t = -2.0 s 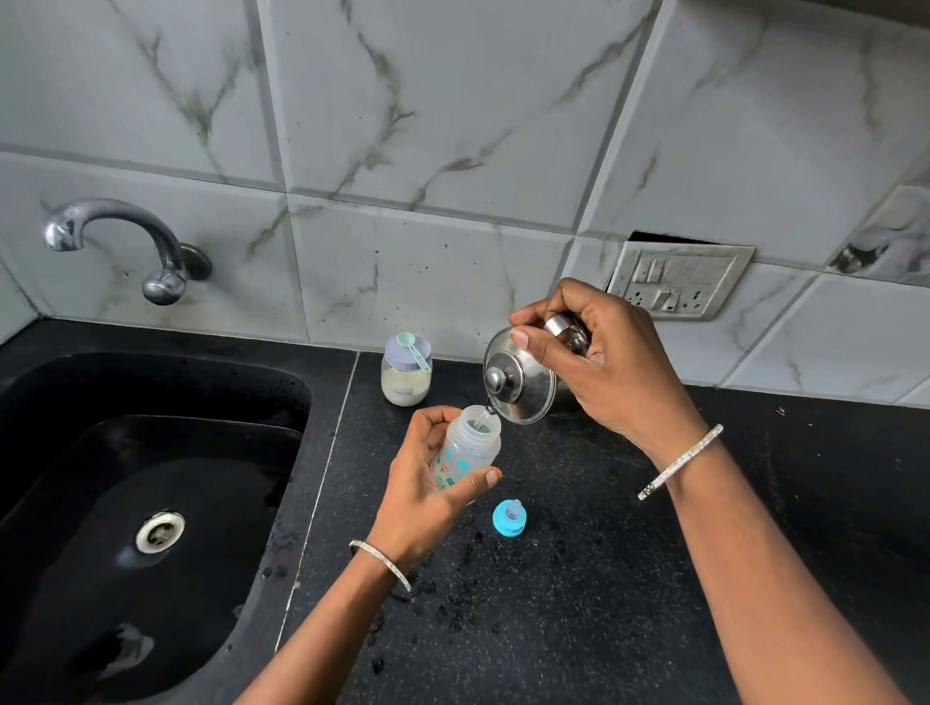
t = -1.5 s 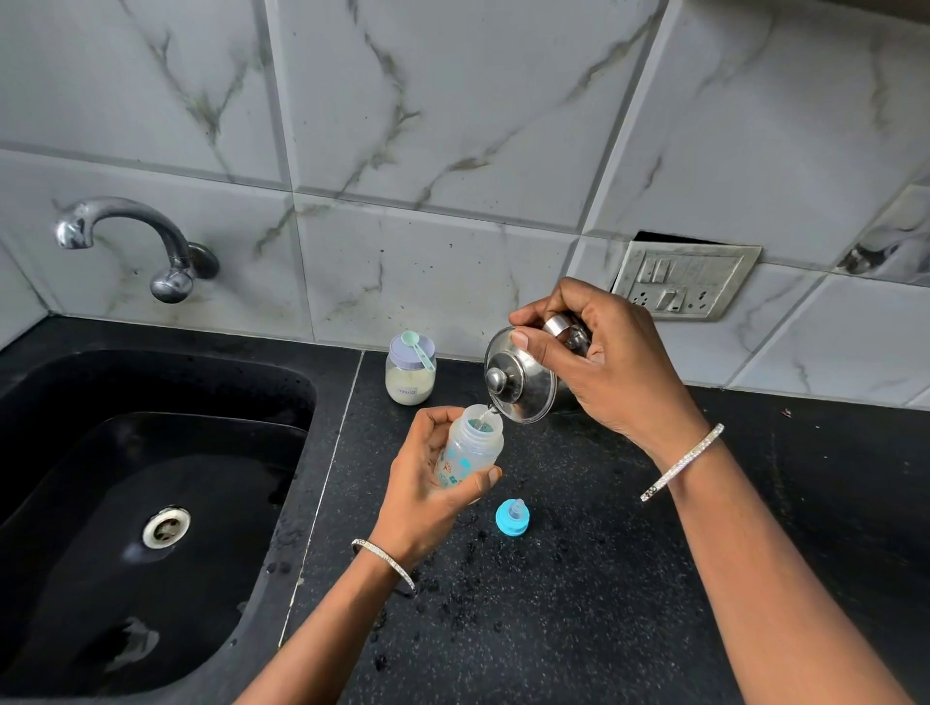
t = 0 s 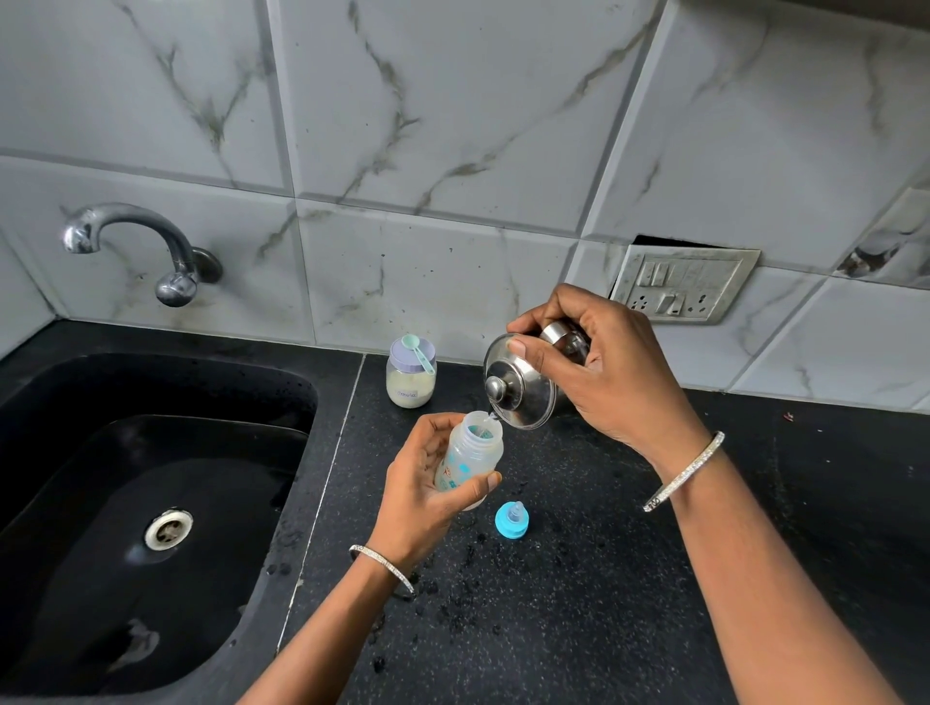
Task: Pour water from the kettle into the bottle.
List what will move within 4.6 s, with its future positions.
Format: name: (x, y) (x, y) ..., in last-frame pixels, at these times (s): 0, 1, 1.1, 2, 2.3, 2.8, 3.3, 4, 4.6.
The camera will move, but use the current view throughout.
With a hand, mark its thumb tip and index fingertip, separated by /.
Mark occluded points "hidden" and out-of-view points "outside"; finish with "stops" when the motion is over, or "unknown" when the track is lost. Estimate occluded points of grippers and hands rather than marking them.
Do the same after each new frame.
small steel kettle with lid: (535, 378) (526, 380) (524, 380) (509, 394) (499, 398) (473, 413) (465, 411) (518, 395) (580, 420)
translucent baby bottle: (471, 454) (465, 455) (465, 456) (453, 464) (449, 467) (429, 479) (427, 477) (459, 464) (450, 453)
left hand: (499, 472)/(466, 422) (490, 474)/(456, 425) (490, 475)/(457, 425) (482, 484)/(448, 433) (474, 488)/(442, 437) (456, 501)/(426, 446) (452, 501)/(425, 444) (485, 482)/(451, 432) (482, 472)/(444, 424)
right hand: (511, 341)/(533, 342) (501, 347)/(523, 346) (497, 349)/(519, 346) (483, 359)/(507, 355) (474, 362)/(499, 360) (455, 374)/(480, 374) (453, 369)/(474, 371) (497, 358)/(520, 359) (616, 382)/(625, 391)

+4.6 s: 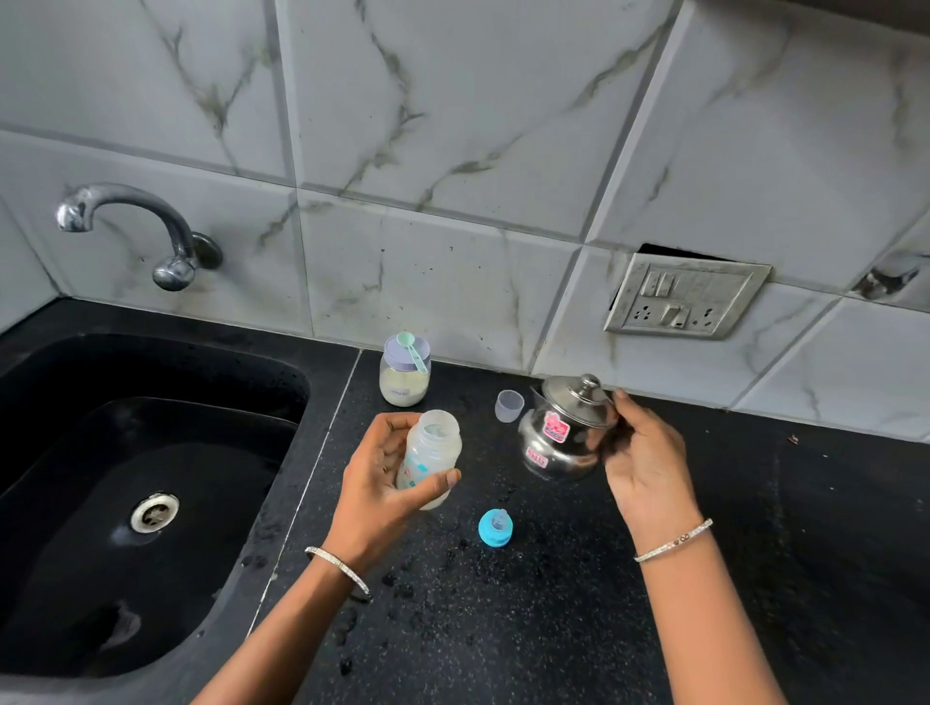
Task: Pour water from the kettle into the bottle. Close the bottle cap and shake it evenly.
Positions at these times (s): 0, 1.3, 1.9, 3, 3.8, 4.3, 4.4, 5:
small steel kettle with lid: (565, 430) (586, 416) stops
translucent baby bottle: (429, 456) (415, 429) (413, 447) (447, 525) (456, 518) (452, 512) (452, 513) (452, 504)
blue screw ring with nipple: (496, 526) (496, 526) (496, 520) (484, 486) (496, 479) (495, 477) (493, 475) (486, 464)
left hand: (459, 477)/(425, 425) (438, 448)/(412, 406) (441, 464)/(409, 417) (496, 546)/(468, 478) (500, 546)/(475, 473) (498, 533)/(472, 460) (498, 536)/(477, 463) (492, 528)/(468, 461)
right hand: (608, 393)/(615, 403) (610, 430)/(623, 444) (481, 521)/(501, 491) (445, 503)/(487, 471) (476, 518)/(473, 465) (502, 526)/(465, 453) (475, 515)/(483, 463) (456, 472)/(504, 462)

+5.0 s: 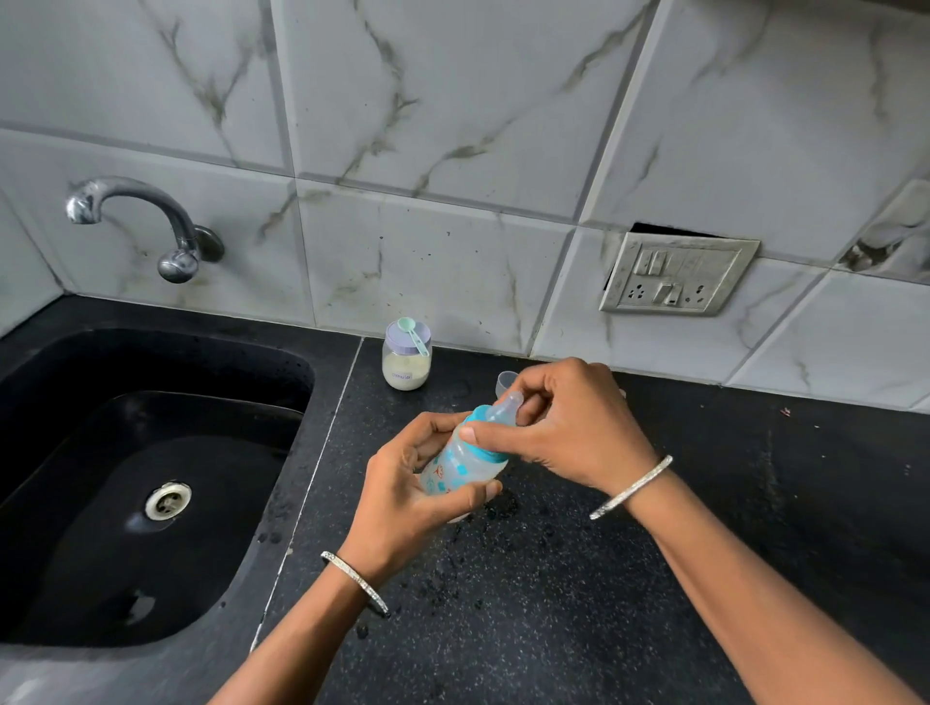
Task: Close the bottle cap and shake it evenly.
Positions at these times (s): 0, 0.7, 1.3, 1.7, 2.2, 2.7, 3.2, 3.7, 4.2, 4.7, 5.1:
translucent baby bottle: (459, 467) (453, 458) (464, 493) (446, 475) (457, 506) (449, 489) (439, 470) (389, 426) (374, 411) (409, 431) (434, 447)
blue screw ring with nipple: (490, 426) (472, 401) (484, 421) (465, 425) (469, 440) (475, 447) (461, 409) (397, 362) (377, 331) (415, 349) (441, 372)
clear plastic bottle cover: (507, 382) (507, 382) (507, 382) (507, 382) (507, 382) (507, 382) (507, 382) (507, 382) (505, 392) (467, 338) (468, 367)
left hand: (497, 487)/(473, 427) (492, 468)/(467, 413) (488, 503)/(489, 451) (482, 498)/(470, 472) (490, 532)/(487, 506) (481, 510)/(469, 471) (470, 493)/(460, 466) (432, 429)/(404, 410) (409, 403)/(393, 388) (444, 427)/(434, 398) (475, 450)/(458, 424)
right hand: (463, 434)/(506, 425) (451, 422)/(460, 390) (451, 444)/(468, 430) (440, 416)/(469, 438) (434, 453)/(459, 432) (448, 430)/(473, 453) (430, 422)/(462, 432) (465, 393)/(474, 389) (513, 394)/(502, 380) (476, 326)/(463, 318) (466, 366)/(487, 331)

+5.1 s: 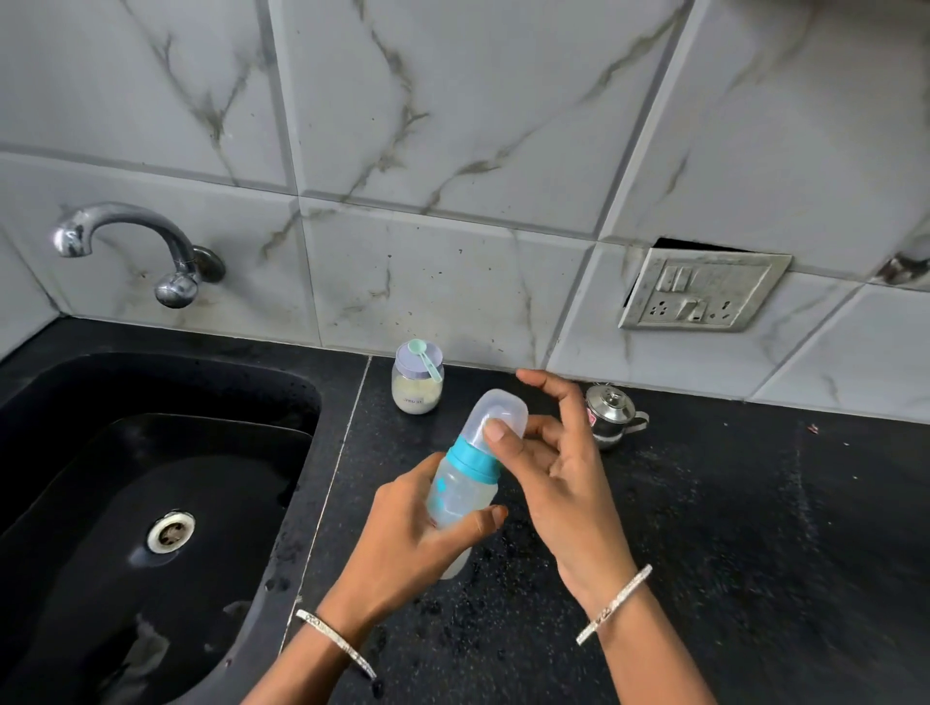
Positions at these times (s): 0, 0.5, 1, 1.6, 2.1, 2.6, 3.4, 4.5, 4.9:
translucent baby bottle: (458, 506) (485, 511) (496, 523) (501, 505) (556, 513) (588, 488) (556, 499) (501, 560) (514, 571)
blue screw ring with nipple: (477, 455) (508, 476) (523, 492) (523, 472) (581, 456) (645, 470) (605, 458) (520, 491) (526, 498)
clear plastic bottle cover: (496, 420) (527, 454) (539, 469) (539, 450) (590, 441) (665, 467) (624, 447) (528, 469) (529, 474)
left hand: (504, 513)/(483, 476) (528, 531)/(482, 447) (516, 549)/(494, 453) (537, 522)/(500, 447) (445, 500)/(428, 456) (405, 534)/(386, 513) (401, 537)/(385, 516) (397, 537)/(382, 506) (398, 537)/(381, 507)
right hand: (494, 420)/(515, 378) (453, 526)/(542, 419) (459, 534)/(544, 434) (466, 518)/(551, 413) (541, 490)/(599, 407) (592, 481)/(657, 428) (551, 483)/(598, 428) (489, 538)/(529, 428) (499, 548)/(516, 443)

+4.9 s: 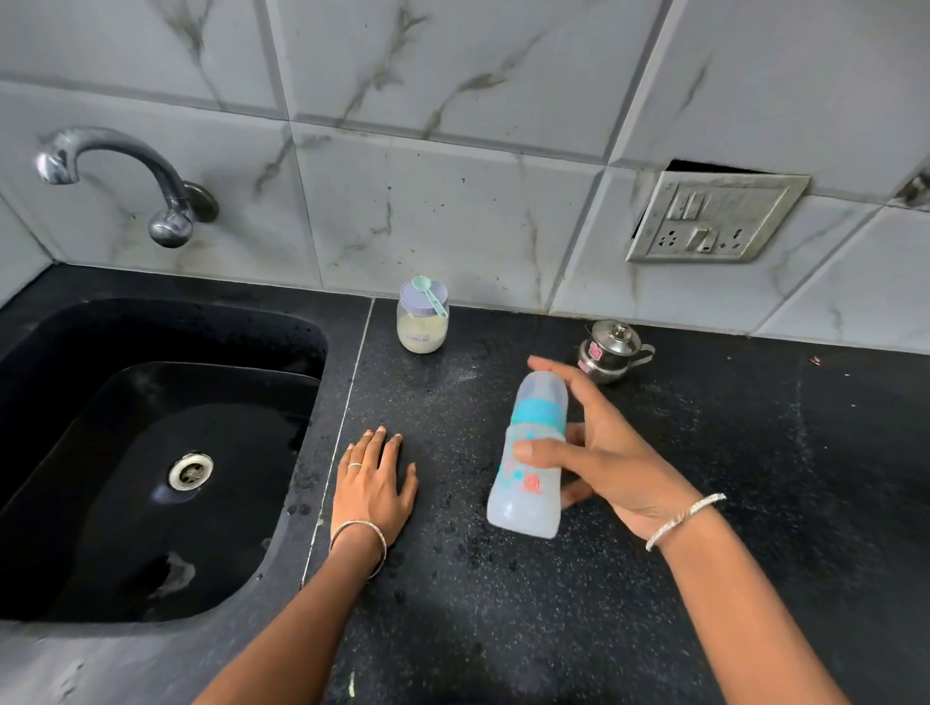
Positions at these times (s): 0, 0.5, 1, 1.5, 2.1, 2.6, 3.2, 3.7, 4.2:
translucent baby bottle: (529, 480) (541, 414) (522, 482) (533, 416) (528, 450) (519, 457) (546, 405) (526, 472) (530, 443)
blue screw ring with nipple: (539, 413) (599, 378) (537, 417) (589, 382) (562, 393) (555, 400) (598, 365) (537, 405) (565, 386)
clear plastic bottle cover: (542, 390) (619, 366) (542, 396) (609, 370) (574, 377) (566, 381) (618, 351) (542, 382) (577, 365)
right hand: (514, 458)/(528, 364) (549, 394)/(594, 345) (511, 441)/(528, 373) (540, 388)/(585, 345) (527, 407)/(558, 360) (520, 421)/(546, 371) (558, 376)/(588, 338) (510, 433)/(526, 367) (534, 401)/(556, 355)

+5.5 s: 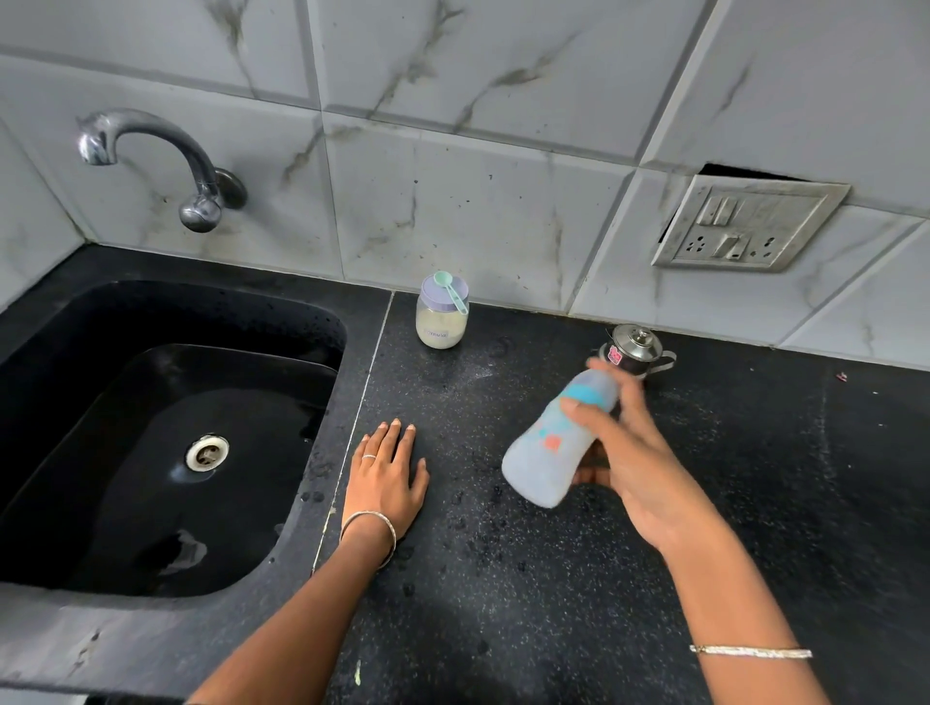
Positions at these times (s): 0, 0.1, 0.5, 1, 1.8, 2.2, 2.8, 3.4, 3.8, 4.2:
translucent baby bottle: (549, 454) (549, 469) (562, 427) (547, 487) (550, 457) (552, 448) (568, 468) (566, 457) (577, 440) (573, 442)
blue screw ring with nipple: (586, 398) (577, 408) (615, 389) (567, 420) (587, 402) (584, 403) (600, 414) (608, 417) (633, 412) (621, 405)
clear plastic bottle cover: (597, 384) (584, 392) (630, 384) (573, 401) (598, 388) (604, 392) (612, 397) (621, 402) (652, 403) (639, 393)
right hand: (560, 399)/(584, 358) (557, 408)/(573, 367) (587, 381)/(611, 358) (554, 418)/(562, 374) (560, 397)/(578, 366) (579, 408)/(563, 401) (553, 409)/(593, 378) (562, 402)/(608, 377) (584, 392)/(629, 381) (585, 380)/(621, 377)

